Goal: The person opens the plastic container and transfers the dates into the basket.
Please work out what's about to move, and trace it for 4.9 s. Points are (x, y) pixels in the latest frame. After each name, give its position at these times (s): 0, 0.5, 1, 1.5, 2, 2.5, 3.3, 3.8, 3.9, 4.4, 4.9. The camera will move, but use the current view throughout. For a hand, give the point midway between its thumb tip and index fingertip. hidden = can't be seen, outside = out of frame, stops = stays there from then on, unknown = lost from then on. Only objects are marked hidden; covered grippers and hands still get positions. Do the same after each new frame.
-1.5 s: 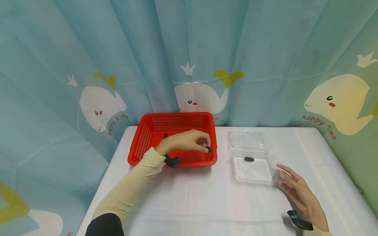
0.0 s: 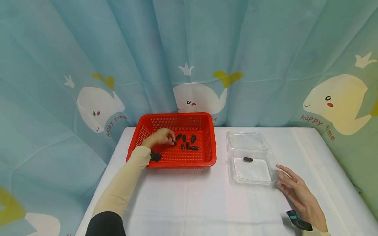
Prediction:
left hand: (173, 143) (173, 144) (171, 138) (178, 137) (189, 142) (212, 151) (238, 159) (253, 161) stops

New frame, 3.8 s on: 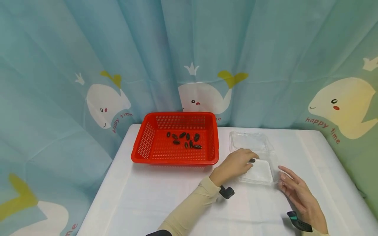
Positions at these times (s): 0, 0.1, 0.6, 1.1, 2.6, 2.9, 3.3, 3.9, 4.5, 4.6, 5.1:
dark brown date: (252, 160) (252, 160) (252, 160) (254, 160) (257, 170) (257, 170) (249, 167) (221, 150) (193, 138) (190, 137) (179, 140)
left hand: (256, 162) (257, 162) (256, 161) (257, 162) (259, 173) (259, 173) (251, 170) (223, 153) (195, 141) (192, 140) (180, 142)

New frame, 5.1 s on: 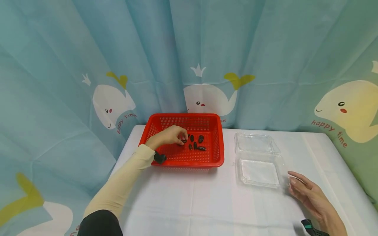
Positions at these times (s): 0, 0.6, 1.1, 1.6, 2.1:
dark brown date: (184, 141) (181, 147) stops
left hand: (185, 143) (182, 148) (180, 149) (178, 148) (163, 136)
right hand: (292, 177) (297, 182) (302, 187) (312, 192) (332, 187)

